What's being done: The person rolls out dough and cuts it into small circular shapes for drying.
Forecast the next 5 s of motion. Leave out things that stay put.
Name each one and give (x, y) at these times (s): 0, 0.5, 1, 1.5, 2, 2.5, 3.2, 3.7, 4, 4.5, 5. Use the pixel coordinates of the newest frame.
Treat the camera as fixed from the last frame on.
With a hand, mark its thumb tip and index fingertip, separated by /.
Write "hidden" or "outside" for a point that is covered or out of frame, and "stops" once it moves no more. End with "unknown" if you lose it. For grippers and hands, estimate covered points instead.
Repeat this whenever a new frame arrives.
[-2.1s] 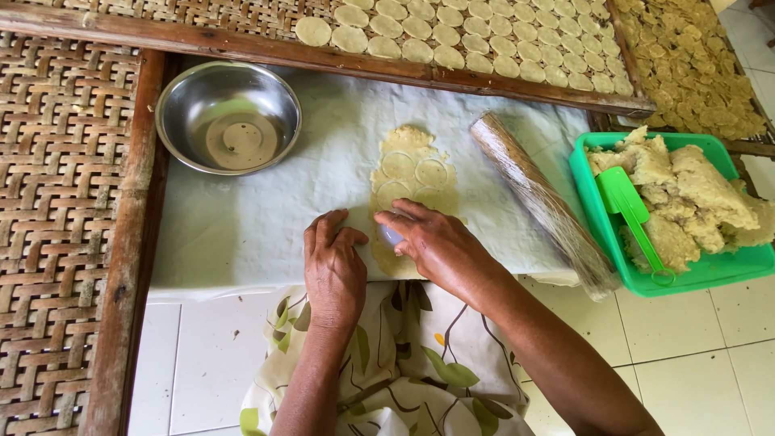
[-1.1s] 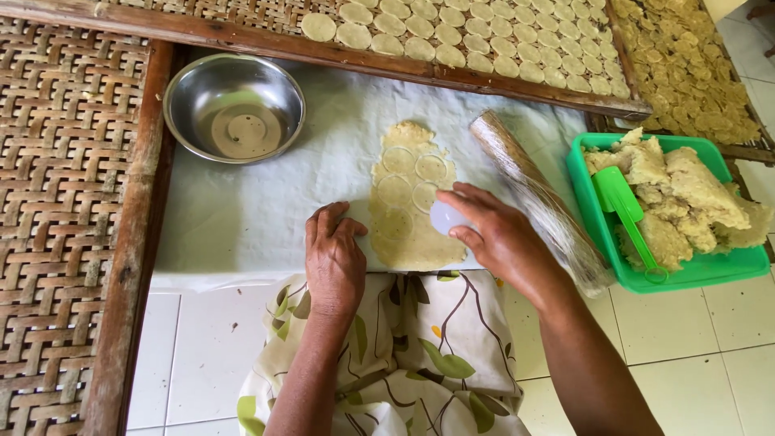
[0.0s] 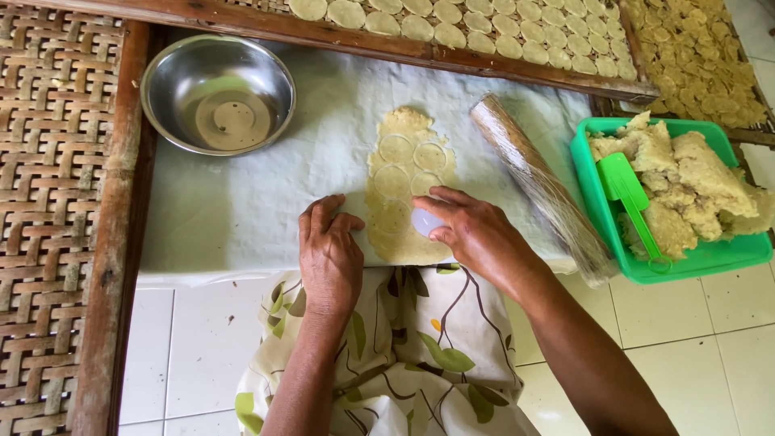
small translucent plastic cutter cup: (427, 220) (426, 223) (501, 203) (487, 222) (486, 215) stops
left hand: (344, 229)/(355, 226) (344, 233)/(356, 229) (342, 235)/(355, 227) (330, 258)/(353, 232) (349, 270)/(366, 233) (331, 242)/(355, 201) (366, 182)/(373, 156) (371, 186)/(369, 172) (365, 189)/(355, 186) (357, 216)/(369, 190) (365, 223)/(359, 203)
right hand: (433, 235)/(417, 202) (434, 240)/(417, 203) (507, 218)/(505, 178) (493, 235)/(490, 196) (487, 228)/(479, 191) (500, 242)/(490, 204) (474, 271)/(461, 247) (475, 272)/(460, 247) (473, 271)/(460, 248) stops

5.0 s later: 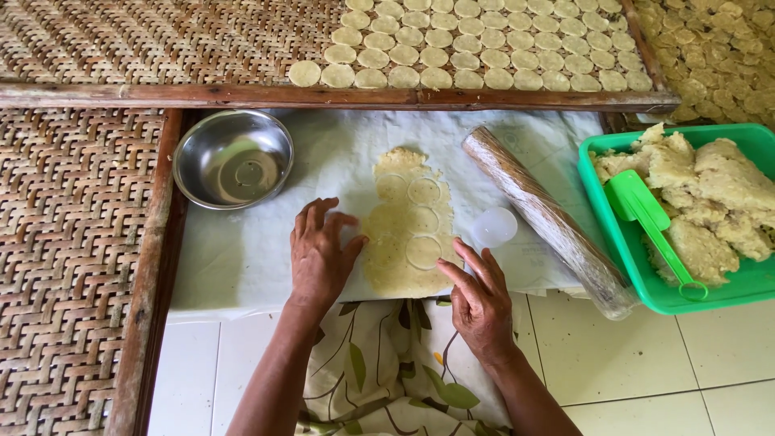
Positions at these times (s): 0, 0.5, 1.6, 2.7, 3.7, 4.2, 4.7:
right hand: (462, 282)/(443, 259) (462, 280)/(443, 259) (461, 278)/(440, 257) (458, 274)/(439, 252) (453, 259)/(436, 240) (384, 232)/(373, 223) (378, 225)/(372, 222)

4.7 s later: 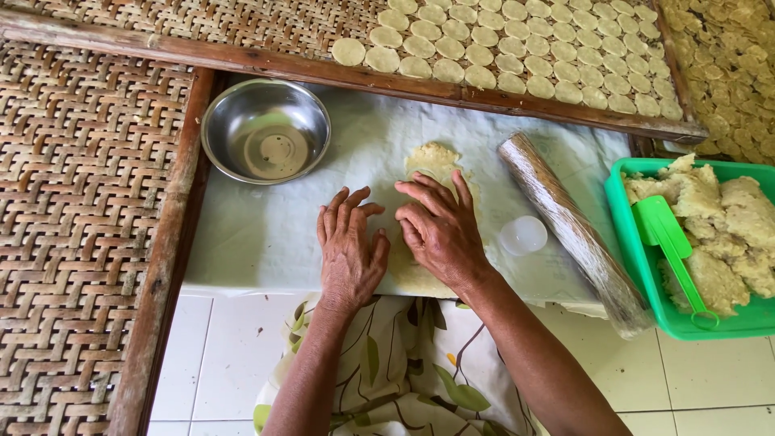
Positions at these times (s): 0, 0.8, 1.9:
left hand: (382, 238)/(377, 212) (390, 232)/(387, 222) (388, 230)/(389, 229)
right hand: (407, 222)/(403, 218) (401, 219)/(400, 217) (651, 174)/(629, 155)

